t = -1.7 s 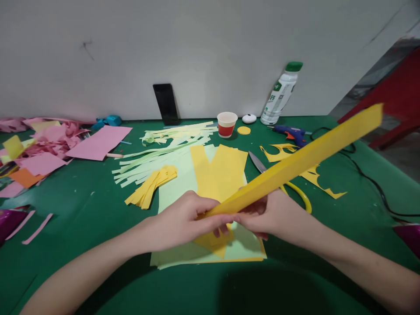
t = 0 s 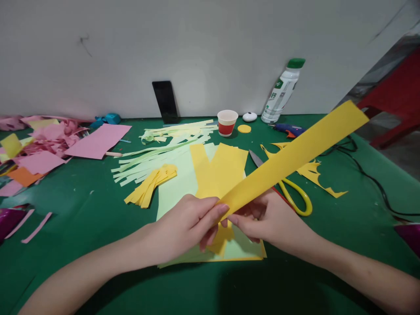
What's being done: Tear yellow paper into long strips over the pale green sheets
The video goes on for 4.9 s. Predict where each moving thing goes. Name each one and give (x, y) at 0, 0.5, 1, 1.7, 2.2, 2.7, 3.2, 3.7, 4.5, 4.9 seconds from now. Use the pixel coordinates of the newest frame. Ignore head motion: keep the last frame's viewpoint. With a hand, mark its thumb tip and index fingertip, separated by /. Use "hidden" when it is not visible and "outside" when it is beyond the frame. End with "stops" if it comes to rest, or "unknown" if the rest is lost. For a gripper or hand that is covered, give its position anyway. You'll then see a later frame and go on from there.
long folded yellow paper strip: (253, 186) (246, 188) (237, 191) (235, 188) (222, 200) (220, 198) (222, 198) (231, 208) (230, 202) (224, 200)
left hand: (227, 206)/(218, 235) (225, 207)/(221, 231) (223, 206)/(219, 231) (222, 204)/(215, 228) (224, 205)/(221, 228) (224, 201)/(217, 230) (225, 203)/(212, 235) (224, 215)/(221, 233) (223, 210)/(220, 229) (223, 204)/(219, 232)
right hand: (226, 221)/(218, 216) (235, 206)/(234, 204) (228, 216)/(224, 212) (254, 180)/(252, 182) (235, 203)/(227, 202) (273, 157)/(274, 160) (226, 219)/(226, 217) (233, 222)/(232, 223) (253, 195)/(250, 196) (287, 155)/(287, 158)

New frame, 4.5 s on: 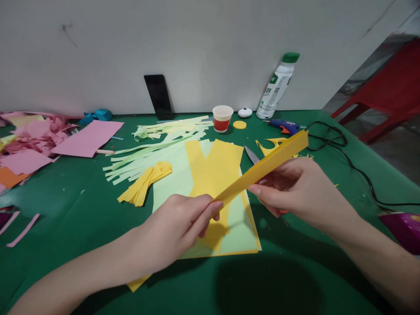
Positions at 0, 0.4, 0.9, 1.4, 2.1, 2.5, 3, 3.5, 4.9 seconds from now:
long folded yellow paper strip: (224, 197) (218, 195) (224, 185) (226, 195) (222, 198) (211, 212) (212, 207) (209, 208) (271, 176)
left hand: (218, 205)/(215, 225) (218, 199)/(213, 228) (217, 184)/(216, 220) (228, 198)/(226, 214) (225, 198)/(222, 218) (212, 191)/(198, 210) (223, 200)/(205, 209) (226, 204)/(207, 214) (319, 182)/(328, 160)
right hand: (247, 189)/(244, 190) (281, 148)/(280, 150) (232, 184)/(235, 181) (228, 191)/(228, 180) (225, 189)/(224, 178) (229, 191)/(222, 187) (222, 186)/(232, 192) (261, 152)/(264, 158) unknown

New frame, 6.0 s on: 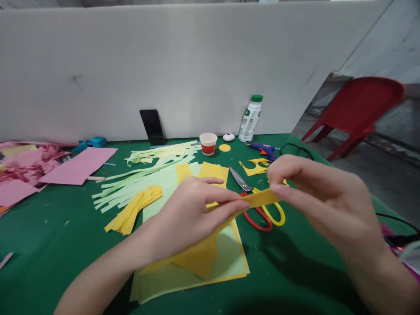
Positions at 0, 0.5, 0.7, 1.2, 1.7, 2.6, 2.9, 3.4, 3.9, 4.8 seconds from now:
long folded yellow paper strip: (215, 219) (211, 196) (213, 194) (216, 208) (241, 220) (259, 223) (259, 223) (262, 223) (263, 212) (261, 229)
left hand: (247, 204)/(245, 219) (203, 199)/(197, 219) (193, 201)/(188, 219) (202, 215)/(201, 224) (201, 214)/(204, 221) (206, 208)/(211, 210) (209, 216)/(210, 221) (201, 210)/(204, 214) (186, 190)/(189, 192) (203, 211)/(205, 216)
right hand: (269, 185)/(274, 195) (276, 154)/(277, 159) (278, 151)/(278, 156) (222, 200)/(220, 200) (217, 211)/(219, 220) (220, 210)/(222, 219) (217, 214)/(217, 220) (223, 210)/(224, 217) (234, 201)/(236, 208) (220, 213)/(220, 219)

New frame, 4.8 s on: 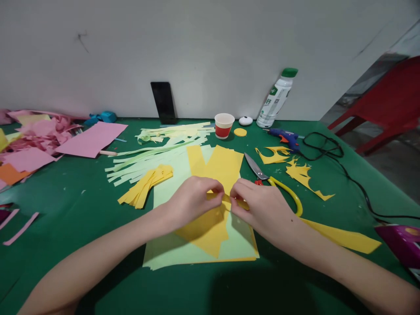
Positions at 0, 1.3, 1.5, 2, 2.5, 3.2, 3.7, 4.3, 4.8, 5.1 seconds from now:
long folded yellow paper strip: (285, 219) (254, 195) (248, 188) (221, 184) (220, 200) (202, 181) (208, 186) (216, 205) (206, 195) (197, 181)
left hand: (218, 194)/(220, 199) (218, 196)/(210, 205) (213, 190)/(209, 200) (196, 186)/(192, 195) (220, 198)/(218, 206) (202, 178)/(203, 184) (208, 183)/(209, 189) (219, 202)/(217, 207) (214, 190)/(211, 198) (203, 180)/(200, 188)
right hand: (237, 197)/(237, 203) (231, 191)/(229, 197) (237, 185)/(236, 190) (246, 182)/(246, 186) (230, 197)/(229, 200) (255, 172)/(260, 178) (262, 166)/(257, 168) (231, 199)/(228, 204) (249, 183)/(250, 189) (270, 156)/(271, 159)

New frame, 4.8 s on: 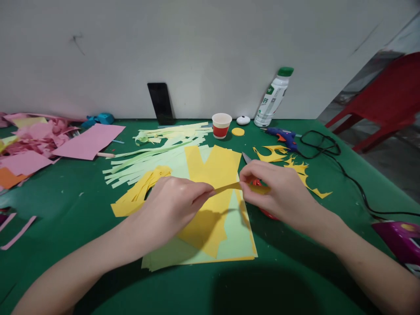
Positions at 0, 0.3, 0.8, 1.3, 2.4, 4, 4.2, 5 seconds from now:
long folded yellow paper strip: (203, 195) (194, 182) (203, 203) (203, 203) (206, 186) (225, 176) (230, 174) (205, 176)
left hand: (211, 191)/(208, 198) (200, 181)/(197, 189) (214, 199)/(210, 207) (208, 199)/(209, 207) (203, 186)/(204, 193) (191, 166)/(192, 170) (179, 158)/(180, 160) (216, 187)/(210, 203)
right hand: (245, 183)/(246, 189) (267, 155)/(268, 159) (228, 195)/(224, 198) (234, 192)/(231, 199) (264, 157)/(261, 151) (256, 183)/(263, 198) (263, 184)/(285, 204) unknown

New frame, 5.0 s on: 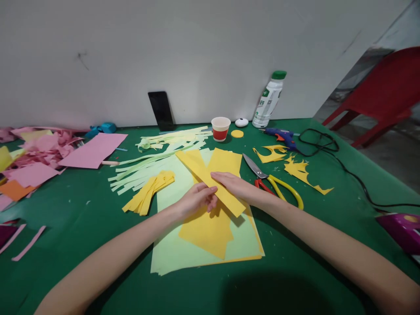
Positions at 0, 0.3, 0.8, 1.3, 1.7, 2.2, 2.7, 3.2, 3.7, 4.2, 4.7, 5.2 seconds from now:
long folded yellow paper strip: (209, 179) (207, 178) (207, 181) (202, 169) (197, 175) (190, 184) (210, 204) (201, 205) (186, 213) (194, 226) (194, 227) (214, 197)
left hand: (220, 188)/(215, 204) (219, 192)/(219, 199) (219, 188)/(223, 184) (220, 190)/(219, 185) (224, 195)/(224, 190) (241, 217)/(240, 238) (241, 232)/(240, 192) (230, 217)/(235, 193) (240, 235)/(233, 199) (235, 238)/(240, 220) (234, 230)/(234, 224) (212, 200)/(208, 217)

